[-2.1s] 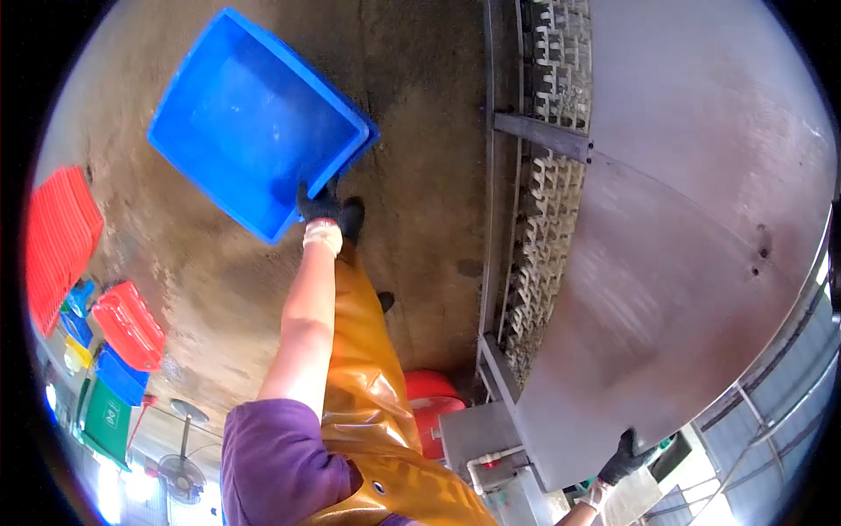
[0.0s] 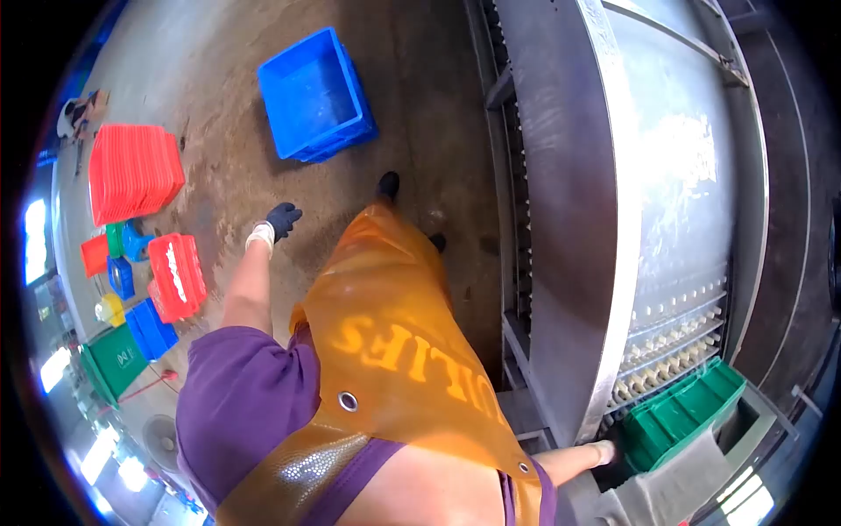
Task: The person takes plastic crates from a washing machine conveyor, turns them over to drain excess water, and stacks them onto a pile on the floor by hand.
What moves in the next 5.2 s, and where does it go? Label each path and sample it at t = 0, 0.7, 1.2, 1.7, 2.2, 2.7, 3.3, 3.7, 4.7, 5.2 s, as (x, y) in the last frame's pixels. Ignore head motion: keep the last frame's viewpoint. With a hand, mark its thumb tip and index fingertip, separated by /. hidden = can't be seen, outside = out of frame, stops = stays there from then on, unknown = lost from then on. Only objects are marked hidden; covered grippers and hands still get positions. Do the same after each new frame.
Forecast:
green plastic crate: (677, 414) (692, 344) outside (307, 59) (292, 111) (297, 84) stops
blue plastic crate: hidden hidden hidden hidden (665, 437) (665, 437) (665, 437) (665, 434) (677, 419) (719, 357)
left hand: (299, 210)/(295, 209) (408, 205)/(408, 192) (423, 165)/(401, 71) (305, 134)/(305, 133) (317, 159)/(320, 156) (302, 136)/(308, 134) (393, 124)/(402, 130) (403, 161)/(403, 169) (320, 230)/(317, 226) (383, 175)/(380, 179)
right hand: (640, 445)/(641, 433) (669, 417)/(681, 411) (467, 158)/(506, 135) (591, 200)/(643, 192) (604, 208)/(651, 208) (610, 209)/(650, 204) (612, 200)/(660, 204) (642, 433)/(644, 447) (652, 430)/(665, 415) (683, 404)/(688, 403)

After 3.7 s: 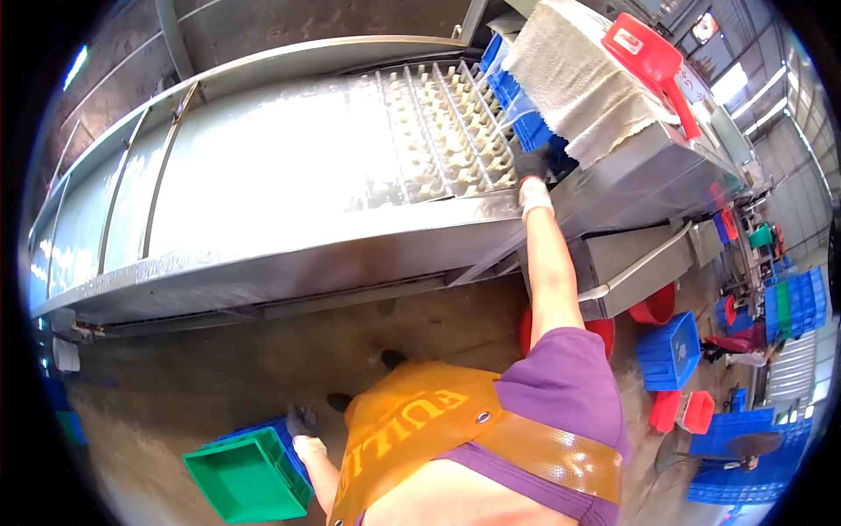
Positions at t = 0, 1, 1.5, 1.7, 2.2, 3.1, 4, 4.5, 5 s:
blue plastic crate: (526, 105) (497, 103) (379, 107) (282, 130) (116, 324) (240, 502) (233, 499) stops
left hand: (289, 404)/(296, 405) (359, 468)/(356, 470) (286, 426)/(290, 428) (255, 420)/(254, 414) (190, 410)/(166, 413) (275, 500)/(278, 499) (283, 486)/(280, 483) (292, 488)/(300, 478) (340, 499)/(329, 494)
right hand: (511, 144)/(529, 134) (501, 136)/(484, 126) (411, 146)/(424, 130) (315, 165)/(334, 124) (208, 394)/(185, 385) (274, 271)/(272, 223) (275, 262)/(274, 235) (519, 149)/(521, 146) (538, 137)/(539, 138)

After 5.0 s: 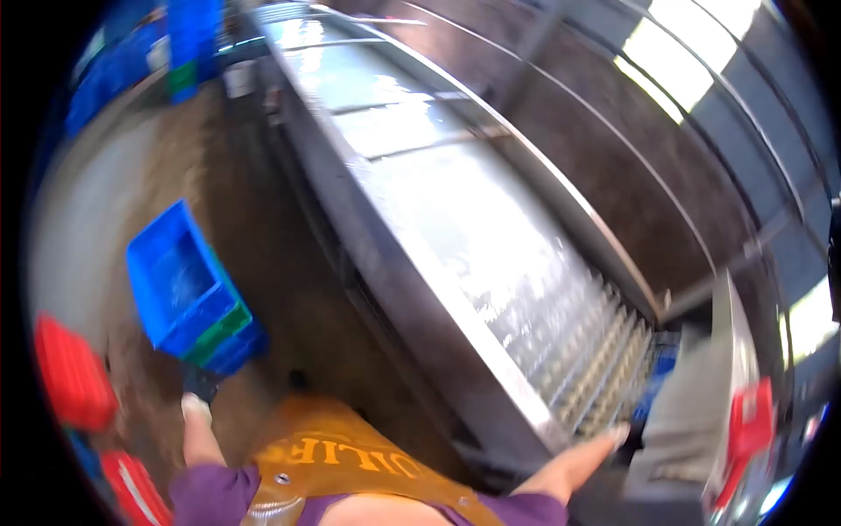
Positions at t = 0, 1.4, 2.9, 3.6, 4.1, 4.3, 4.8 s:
blue plastic crate: (657, 375) (607, 359) (184, 219) (151, 260) (148, 250) stops
blue plastic crate: hidden hidden (591, 441) (591, 441) (591, 331) (583, 313) (564, 275)
left hand: (213, 386)/(215, 375) (229, 354)/(229, 359) (168, 262)/(169, 265) (147, 280)/(148, 283) (157, 323)/(161, 321) (177, 321)/(185, 324) (179, 313)/(187, 316)
right hand: (617, 418)/(616, 420) (539, 339)/(531, 334) (417, 301)/(457, 278) (416, 299)/(457, 279) (555, 367)/(559, 372) (552, 374)/(562, 370) (524, 352)/(536, 342)

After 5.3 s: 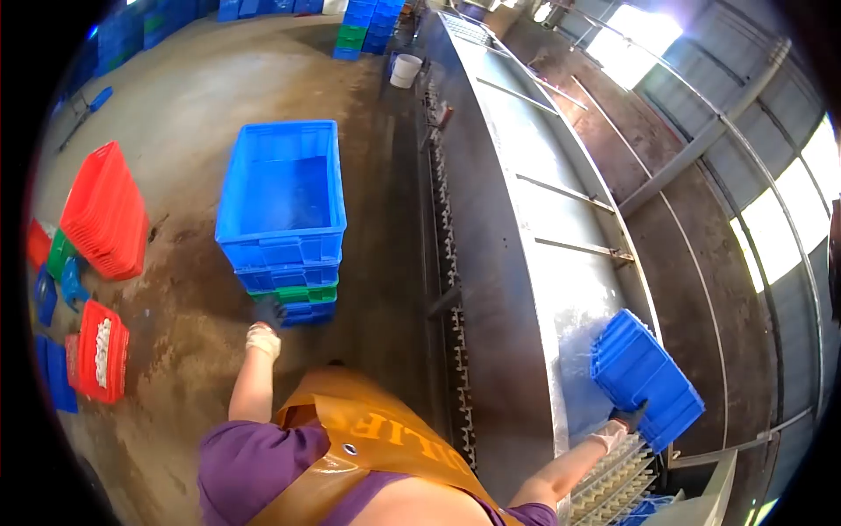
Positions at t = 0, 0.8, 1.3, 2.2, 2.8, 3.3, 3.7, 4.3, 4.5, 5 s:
blue plastic crate: (647, 379) (542, 248) (342, 179) (296, 141) stops
blue plastic crate: (647, 510) (647, 510) (647, 510) (647, 510) (653, 510) (649, 499) (654, 457) (637, 275) (574, 207) (301, 85)
left hand: (268, 293)/(272, 295) (484, 322)/(476, 285) (375, 266)/(377, 258) (339, 266)/(348, 268) (474, 364)/(478, 370) (409, 327)/(414, 331) (402, 316)/(406, 321) (467, 292)/(468, 276) (488, 302)/(484, 255) (407, 195)/(393, 164)
right hand: (643, 399)/(638, 396) (542, 314)/(575, 302) (366, 230)/(363, 196) (360, 268)/(358, 245) (614, 502)/(621, 507) (618, 507)/(626, 497) (612, 470)/(613, 469) (620, 323)/(644, 322) (574, 288)/(604, 278) (419, 141)/(416, 90)

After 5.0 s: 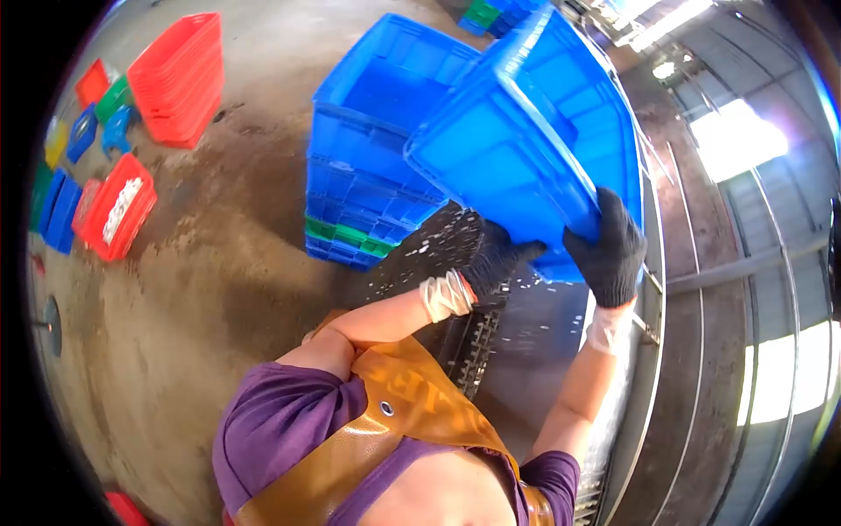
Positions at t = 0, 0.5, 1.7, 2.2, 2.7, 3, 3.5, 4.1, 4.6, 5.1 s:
blue plastic crate: (532, 145) (429, 62) hidden hidden hidden (433, 66) stops
green plastic crate: hidden hidden outside outside (615, 519) (657, 471) (638, 379) (618, 370) (685, 187) outside
left hand: (541, 253)/(536, 217) (424, 178)/(422, 174) (534, 464)/(561, 467) (532, 462)/(562, 467) (540, 465)/(563, 469) (570, 426)/(586, 424) (570, 340)/(601, 273) (573, 371)/(615, 317) (779, 156)/(758, 43) outside
right hand: (577, 225)/(599, 192) (447, 83)/(452, 41) outside outside (593, 508)/(575, 522) (631, 479)/(638, 488) (583, 399)/(600, 386) (543, 448)/(571, 451) (658, 320)/(683, 310) (534, 57)/(574, 47)

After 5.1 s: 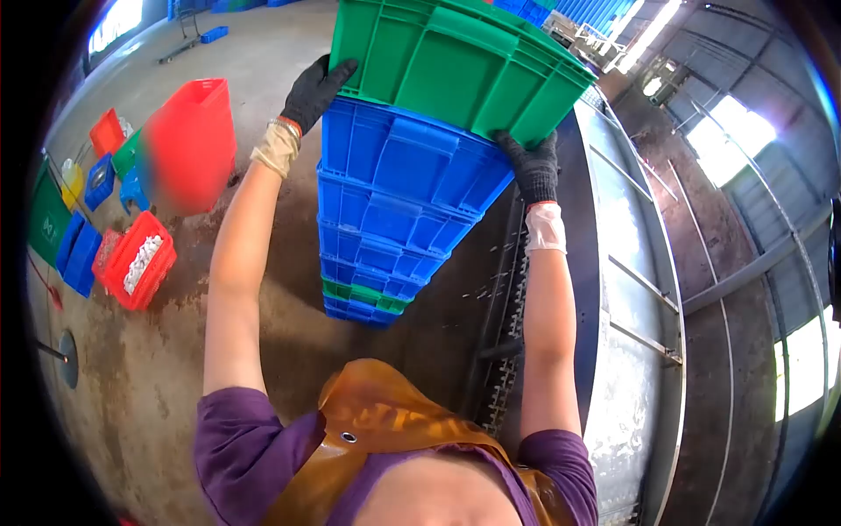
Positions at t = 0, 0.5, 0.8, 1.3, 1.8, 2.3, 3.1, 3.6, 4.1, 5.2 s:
green plastic crate: outside outside outside outside outside (653, 392) (680, 325) outside outside hidden
left hand: (352, 62)/(345, 56) (388, 186)/(379, 170) (446, 291)/(440, 275) (480, 403)/(492, 395) (498, 409)/(507, 398) (590, 380)/(619, 318) (669, 340)/(714, 261) outside outside (570, 494)/(601, 490)
right hand: (499, 135)/(534, 116) (507, 312)/(540, 279) outside outside outside (634, 442)/(663, 437) (619, 421)/(649, 422) (682, 94)/(708, 95) (575, 71)/(594, 54) outside

